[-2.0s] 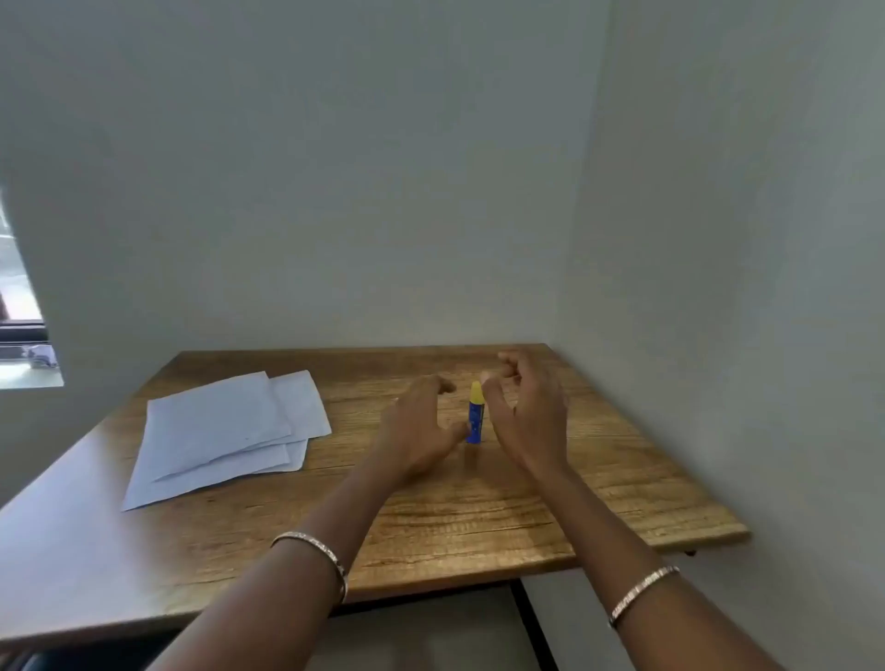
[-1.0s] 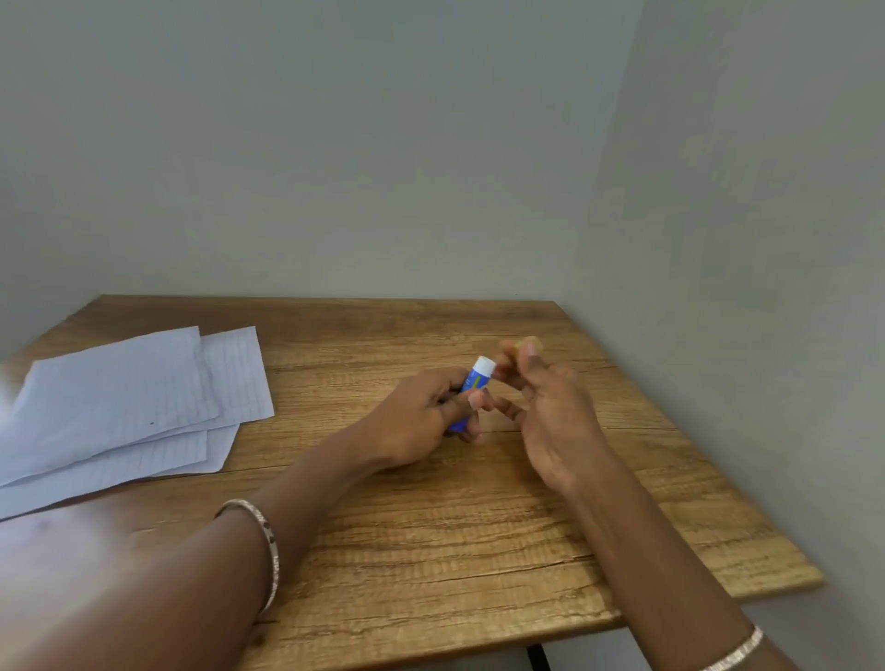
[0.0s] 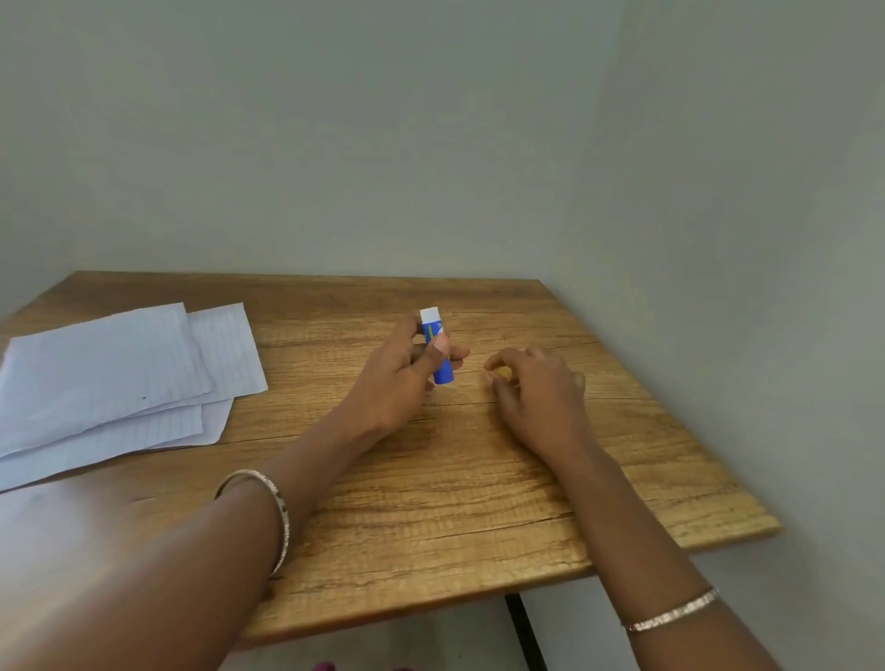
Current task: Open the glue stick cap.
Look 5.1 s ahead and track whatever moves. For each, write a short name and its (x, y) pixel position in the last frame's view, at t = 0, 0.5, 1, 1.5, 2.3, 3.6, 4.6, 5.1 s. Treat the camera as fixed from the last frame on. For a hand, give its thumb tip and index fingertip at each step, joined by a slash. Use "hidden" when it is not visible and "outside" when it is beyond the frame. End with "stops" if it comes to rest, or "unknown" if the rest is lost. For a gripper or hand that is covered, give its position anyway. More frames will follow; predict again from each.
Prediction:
blue glue stick: (437, 344) (444, 321) (444, 318) (441, 314) stops
left hand: (444, 335)/(446, 334) (449, 317)/(454, 318) (448, 316)/(459, 307) (444, 311)/(454, 306) stops
right hand: (491, 373)/(488, 360) (451, 349)/(470, 332) (474, 323)/(444, 337) (464, 323)/(441, 341) (465, 319)/(437, 341) (448, 330)/(437, 333) (452, 338)/(437, 346) (444, 348)/(451, 337)

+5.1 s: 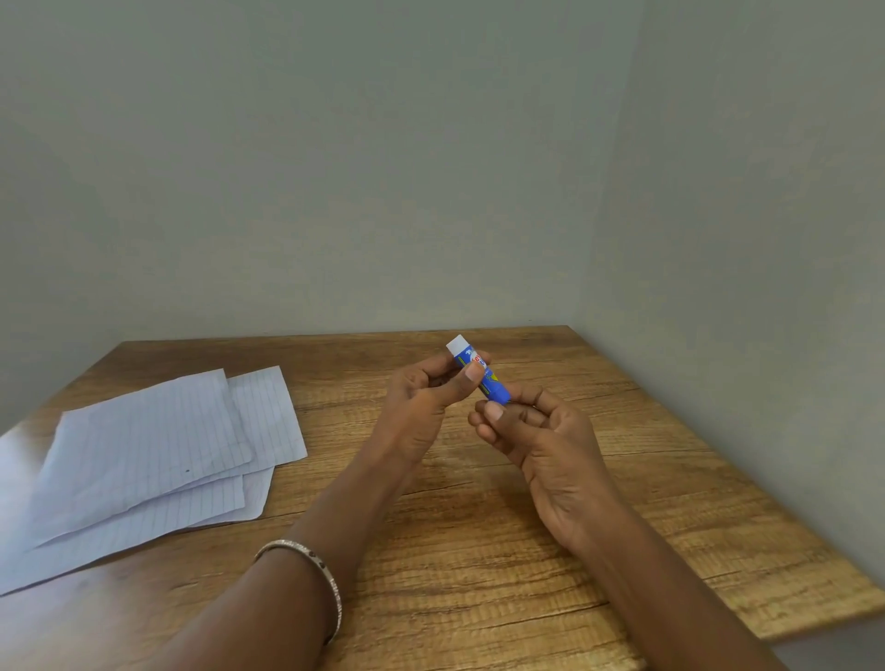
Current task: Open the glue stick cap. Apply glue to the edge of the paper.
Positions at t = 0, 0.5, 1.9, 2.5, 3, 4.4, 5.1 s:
blue glue stick: (478, 371) (477, 370) (490, 372) (487, 374) (491, 389) (485, 413) (486, 426)
left hand: (479, 367)/(489, 360) (480, 366)/(488, 359) (493, 373)/(499, 362) (488, 374)/(498, 368) (495, 387)/(503, 365) (210, 471)/(199, 431) (204, 428)/(201, 427)
right hand: (488, 406)/(492, 393) (488, 398)/(494, 387) (512, 384)/(489, 392) (496, 415)/(491, 395) (476, 416)/(487, 406) (439, 476)/(442, 468) (277, 413)/(277, 419)

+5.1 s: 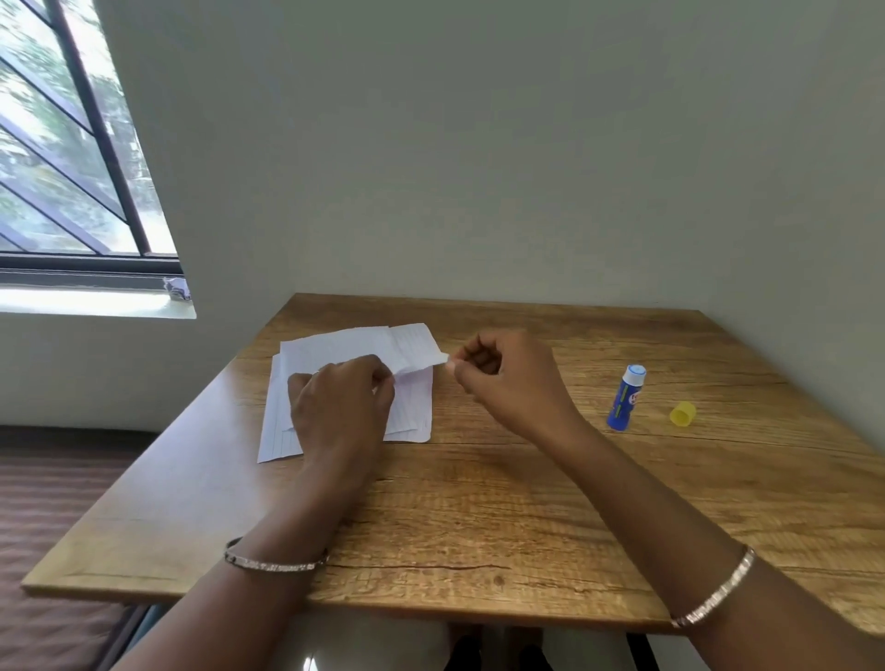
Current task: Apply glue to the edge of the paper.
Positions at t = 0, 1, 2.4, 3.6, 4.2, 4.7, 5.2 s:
blue glue stick: (626, 397) (626, 397) (626, 397) (569, 359) (570, 365) (563, 371) (580, 382)
small lined paper sheet: (346, 367) (391, 300) (600, 516) (590, 496) stops
left hand: (387, 366)/(382, 365) (413, 369)/(313, 293) (591, 510)/(560, 449) (565, 490)/(534, 427) (566, 485)/(555, 403) stops
right hand: (450, 360)/(450, 365) (439, 315)/(447, 309) (682, 427)/(677, 412) (559, 357)/(564, 369) (560, 366)/(570, 375) (553, 374)/(564, 381) (567, 383)/(585, 394)

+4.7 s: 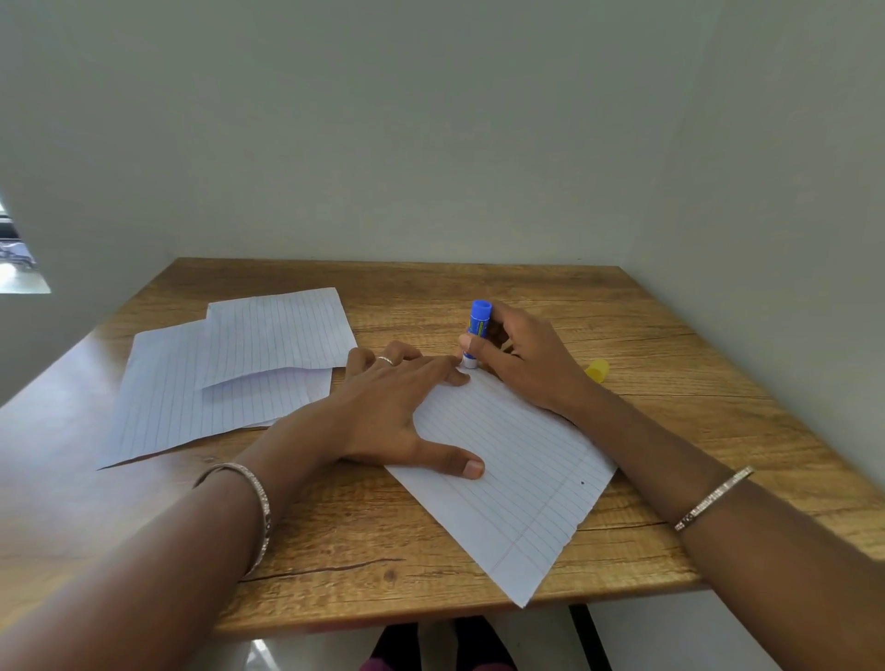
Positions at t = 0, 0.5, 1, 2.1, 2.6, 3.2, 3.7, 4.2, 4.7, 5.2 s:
blue glue stick: (476, 333) (494, 344) (514, 352) (536, 369) (560, 387) (605, 409) (650, 425) (469, 324) (479, 338) (524, 360)
right hand: (465, 337)/(478, 344) (480, 346)/(498, 357) (495, 349)/(510, 363) (520, 370)/(535, 385) (544, 387)/(560, 401) (587, 410)/(600, 426) (625, 418)/(626, 431) (455, 322)/(475, 339) (465, 335)/(484, 346) (509, 362)/(529, 376)

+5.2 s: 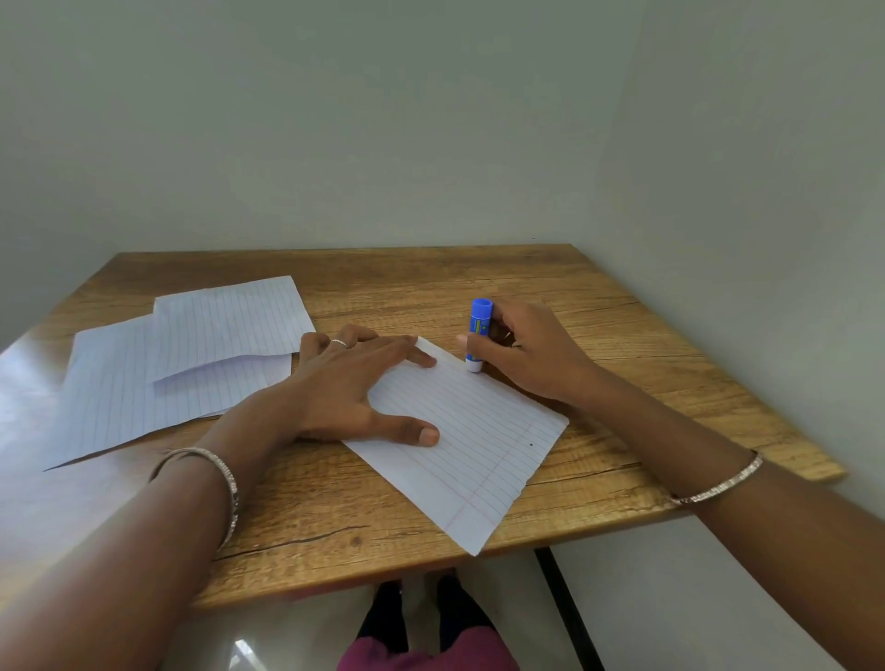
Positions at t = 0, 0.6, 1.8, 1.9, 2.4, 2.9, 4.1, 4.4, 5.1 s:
blue glue stick: (478, 333) (564, 365) (502, 290) (488, 300) (481, 306) (494, 319) (557, 361) (571, 373) (524, 391)
small lined paper sheet: (448, 436) (448, 422) (448, 417) (448, 418) (448, 418) (448, 418) (448, 418) (448, 418) (436, 412)
left hand: (430, 426)/(430, 357) (434, 425)/(423, 356) (496, 412)/(464, 361) (496, 412)/(464, 361) (497, 408)/(464, 359) (497, 408)/(466, 356) (497, 406)/(465, 356) (496, 405)/(464, 357) (489, 381)/(452, 350)
right hand: (464, 337)/(484, 349) (547, 356)/(555, 366) (480, 286)/(493, 307) (469, 293)/(486, 306) (465, 303)/(483, 308) (477, 316)/(499, 320) (536, 358)/(558, 367) (550, 369)/(572, 378) (493, 405)/(493, 382)

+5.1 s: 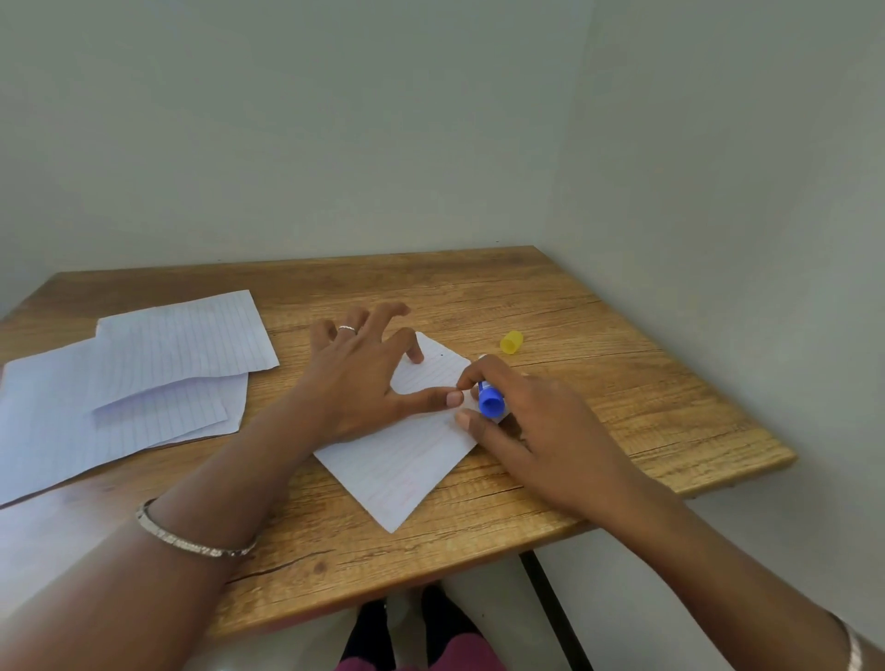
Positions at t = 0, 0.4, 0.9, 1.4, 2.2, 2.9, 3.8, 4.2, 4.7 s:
blue glue stick: (489, 398) (457, 338) (476, 297) (456, 312) (470, 330) (487, 350) (535, 392) (536, 374) (461, 321)
small lined paper sheet: (402, 425) (426, 424) stops
left hand: (455, 390)/(419, 359) (438, 392)/(412, 363) (442, 401)/(432, 365) stops
right hand: (459, 414)/(459, 391) (453, 385)/(433, 355) (456, 293)/(461, 309) (437, 308)/(460, 325) (447, 326)/(472, 342) (464, 345)/(487, 364) (510, 387)/(526, 404) (506, 368)/(523, 393) (439, 317)/(468, 336)

